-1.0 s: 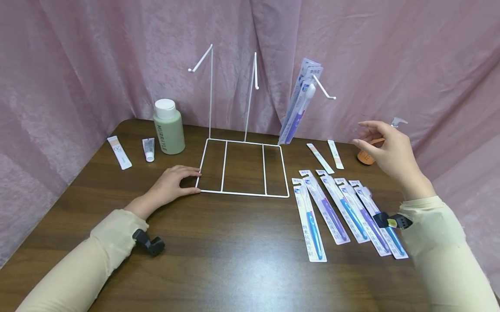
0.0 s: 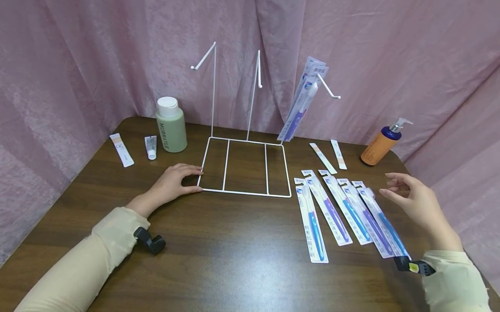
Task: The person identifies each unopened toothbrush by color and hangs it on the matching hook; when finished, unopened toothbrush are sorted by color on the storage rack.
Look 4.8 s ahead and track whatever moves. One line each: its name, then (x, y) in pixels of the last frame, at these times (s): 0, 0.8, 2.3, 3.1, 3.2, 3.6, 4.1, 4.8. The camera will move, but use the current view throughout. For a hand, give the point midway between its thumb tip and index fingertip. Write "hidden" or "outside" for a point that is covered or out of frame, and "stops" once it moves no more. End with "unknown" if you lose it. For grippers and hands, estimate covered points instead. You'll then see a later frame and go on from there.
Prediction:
packaged blue toothbrush: (381, 218) (381, 218) (385, 215) (390, 191) (390, 187) (385, 173) (376, 155) (360, 135)
right hand: (379, 182) (376, 206) (378, 207) (385, 184) (385, 181) (382, 168) (375, 150) (361, 133)

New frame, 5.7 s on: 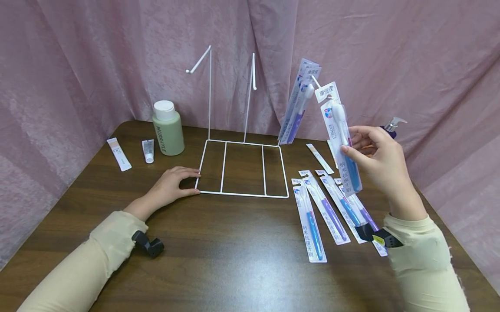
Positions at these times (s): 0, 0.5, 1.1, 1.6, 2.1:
packaged blue toothbrush: (339, 140) (327, 137) (314, 124) (308, 119) hidden
right hand: (341, 139) (329, 137) (315, 126) (309, 121) unknown

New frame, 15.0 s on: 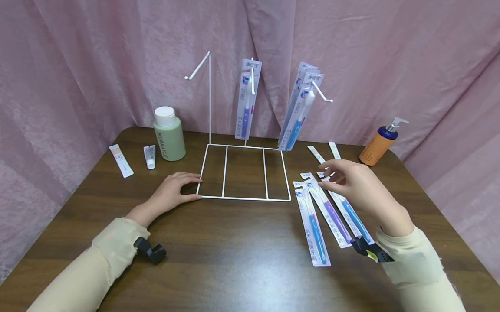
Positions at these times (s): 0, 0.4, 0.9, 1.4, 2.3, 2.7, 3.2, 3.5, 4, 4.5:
packaged blue toothbrush: (347, 209) (347, 209) (347, 209) (345, 206) (348, 201) (354, 191) (362, 175) (367, 163) (366, 148) (319, 141)
right hand: (317, 177) (332, 186) (340, 195) (339, 201) (342, 196) (349, 185) (360, 170) (365, 161) (362, 147) (318, 143)

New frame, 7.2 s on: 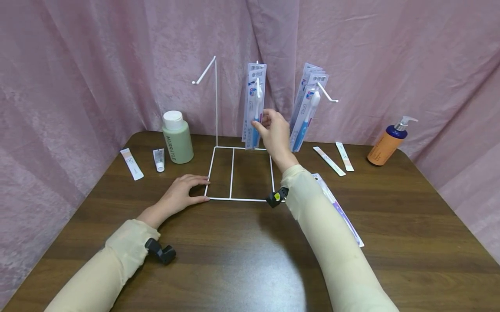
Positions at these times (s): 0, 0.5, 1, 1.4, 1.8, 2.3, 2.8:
right hand: (254, 118) (252, 119) (257, 120) (266, 128) (284, 143) (305, 162) (325, 183)

